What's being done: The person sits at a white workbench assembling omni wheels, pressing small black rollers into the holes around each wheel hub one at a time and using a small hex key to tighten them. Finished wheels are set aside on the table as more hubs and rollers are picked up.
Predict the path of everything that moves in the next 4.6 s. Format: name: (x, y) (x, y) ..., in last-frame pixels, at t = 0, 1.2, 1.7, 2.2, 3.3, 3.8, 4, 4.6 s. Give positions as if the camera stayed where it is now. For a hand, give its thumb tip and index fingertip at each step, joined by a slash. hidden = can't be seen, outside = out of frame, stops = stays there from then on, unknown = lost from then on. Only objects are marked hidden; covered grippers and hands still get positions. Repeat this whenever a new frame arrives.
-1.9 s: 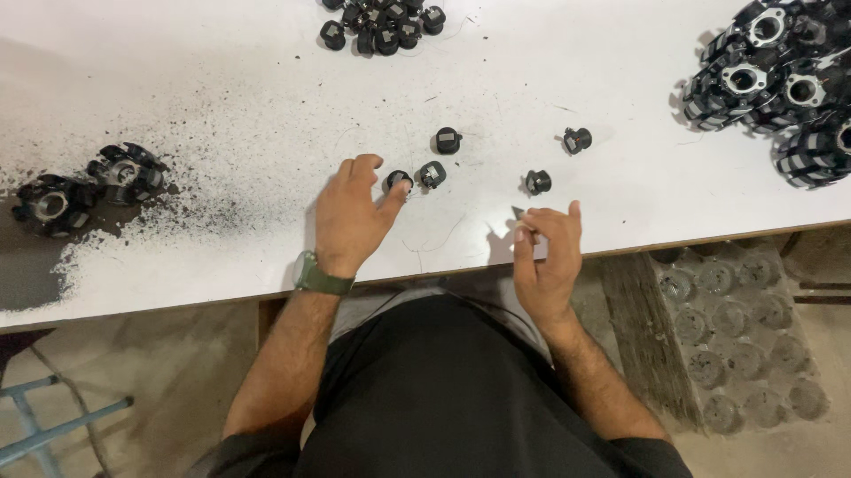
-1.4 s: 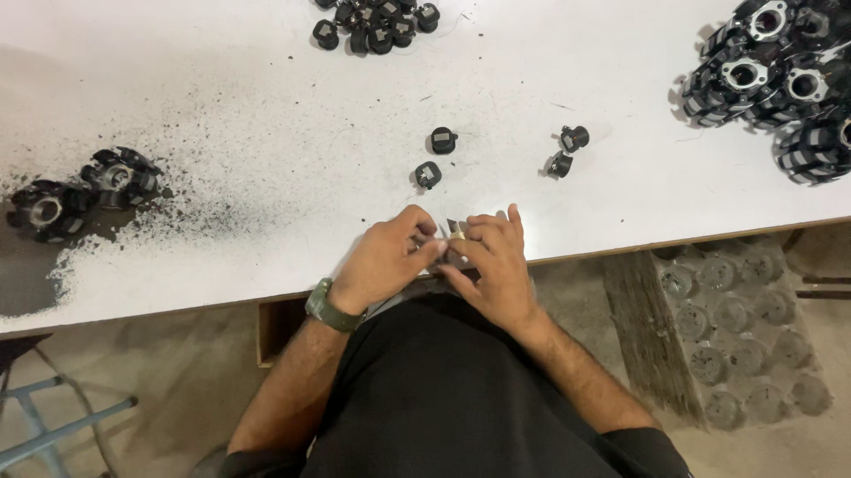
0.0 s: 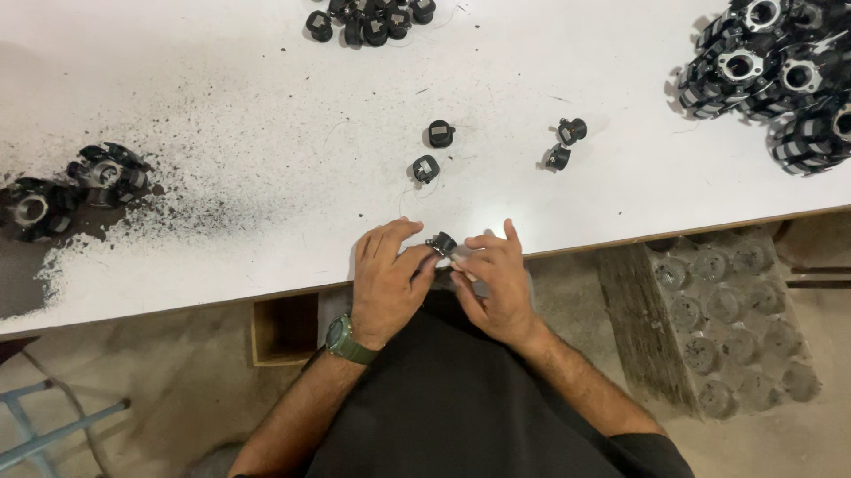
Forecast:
small black roller: (441, 244) (440, 244) (445, 244) (442, 247) (443, 249) (449, 250) (451, 247) (551, 175)
small metal hand tool: (468, 270) (468, 286) (467, 247) (461, 232) (462, 227) (468, 274) (468, 277) (512, 205)
left hand: (433, 262)/(430, 252) (430, 259)/(428, 253) (427, 259)/(424, 248) (423, 254)/(424, 245) (426, 257)/(419, 255) (440, 262)/(431, 257) (443, 260)/(435, 257) (443, 181)/(421, 156)
right hand: (457, 274)/(462, 262) (451, 275)/(454, 268) (466, 264)/(455, 255) (444, 264)/(453, 241) (452, 266)/(458, 239) (456, 270)/(458, 259) (456, 270)/(455, 261) (511, 222)/(508, 210)

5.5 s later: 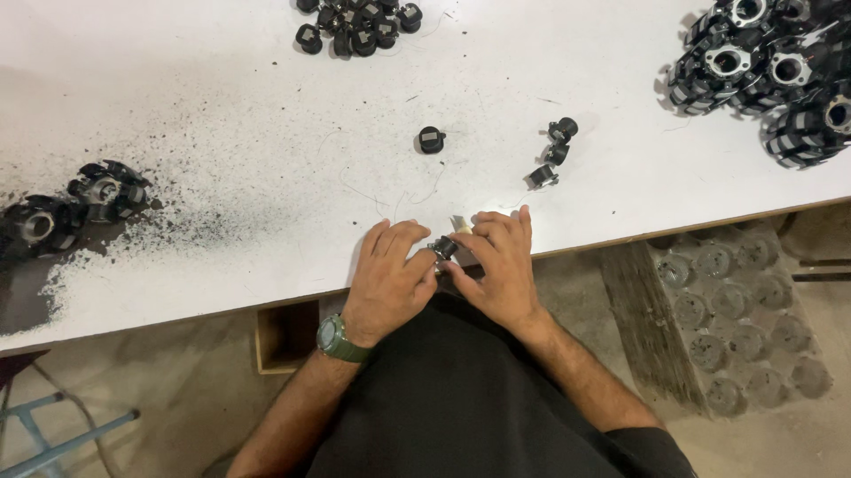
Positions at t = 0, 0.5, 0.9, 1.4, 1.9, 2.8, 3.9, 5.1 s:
small black roller: (443, 248) (444, 247) (445, 248) (442, 249) (440, 244) (440, 250) (443, 252) (531, 182)
small metal hand tool: (460, 226) (468, 278) (469, 277) (468, 288) (464, 268) (458, 234) (459, 229) (400, 275)
left hand: (430, 268)/(430, 257) (429, 269)/(429, 256) (438, 267)/(438, 258) (429, 264)/(428, 256) (427, 264)/(424, 258) (430, 265)/(426, 260) (425, 259)/(418, 257) (450, 148)/(423, 123)
right hand: (453, 266)/(457, 239) (455, 272)/(457, 262) (456, 273)/(455, 262) (451, 277)/(453, 271) (459, 269)/(448, 260) (443, 266)/(451, 243) (448, 272)/(455, 241) (422, 279)/(408, 271)

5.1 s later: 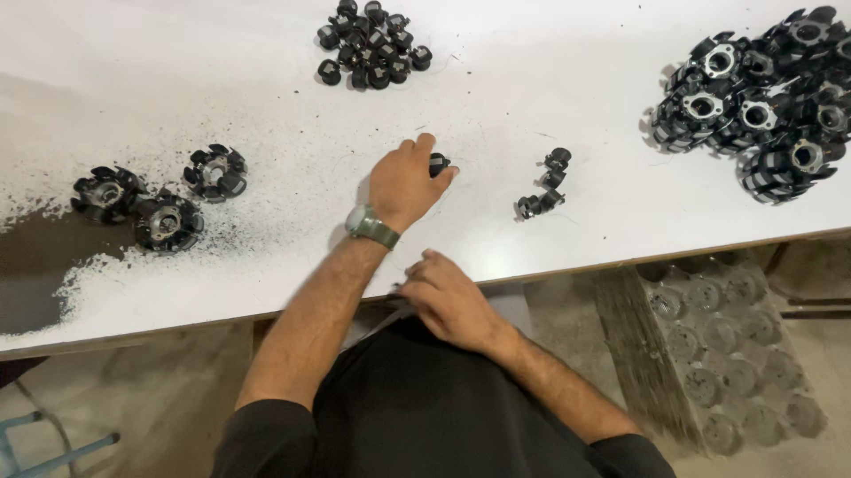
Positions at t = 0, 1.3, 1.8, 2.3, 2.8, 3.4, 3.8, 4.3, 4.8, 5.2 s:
small black roller: (437, 165) (447, 266) (446, 266) (446, 266) (443, 268) (444, 265) (435, 263) (437, 268) (441, 270) (446, 269)
small metal hand tool: (402, 291) (475, 258) (466, 297) (465, 296) (464, 304) (466, 241) (456, 243) (458, 251) (462, 254) (467, 295)
left hand: (453, 174)/(429, 151) (433, 284)/(433, 272) (431, 282)/(434, 273) (434, 282)/(431, 275) (433, 281)/(430, 277) (422, 270)/(423, 258) (419, 276)/(419, 263) (418, 281)/(418, 275) (419, 276)/(417, 270) (434, 278)/(424, 278)
right hand: (422, 296)/(410, 286) (453, 287)/(463, 268) (455, 292)/(456, 280) (455, 291)/(454, 284) (450, 293)/(447, 283) (456, 276)/(459, 251) (444, 285)/(450, 258) (445, 283)/(454, 264) (447, 286)/(457, 265) (454, 292)/(457, 281)

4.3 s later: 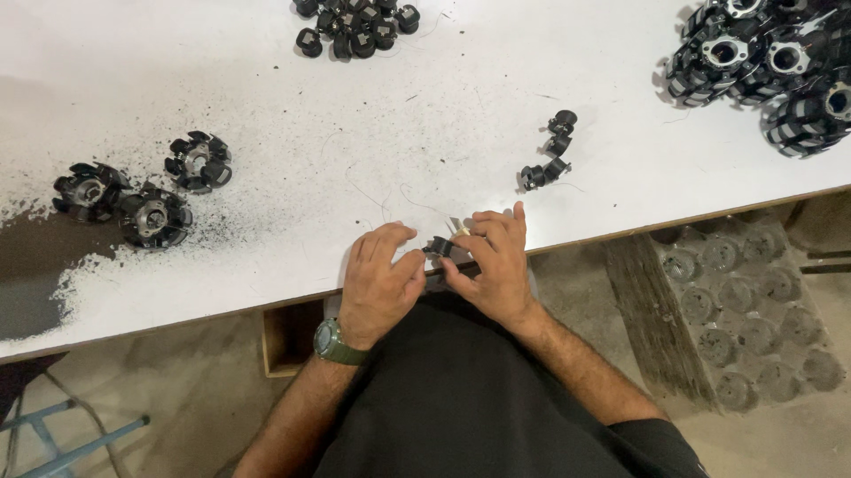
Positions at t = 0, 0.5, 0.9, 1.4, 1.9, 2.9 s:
small black roller: (439, 248) (443, 250) (448, 249) (450, 250) (486, 220) hidden
small metal hand tool: (460, 228) (464, 231) (471, 275) (470, 274) (509, 231) (348, 203)
left hand: (420, 262)/(418, 257) (420, 258)/(417, 251) (436, 259)/(426, 259) (436, 260)/(428, 260) (465, 261)/(462, 255) (226, 239)/(176, 208)
right hand: (448, 262)/(456, 242) (451, 265)/(459, 243) (458, 271)/(460, 261) (459, 269)/(459, 259) (505, 235)/(512, 222) (352, 206)/(345, 203)

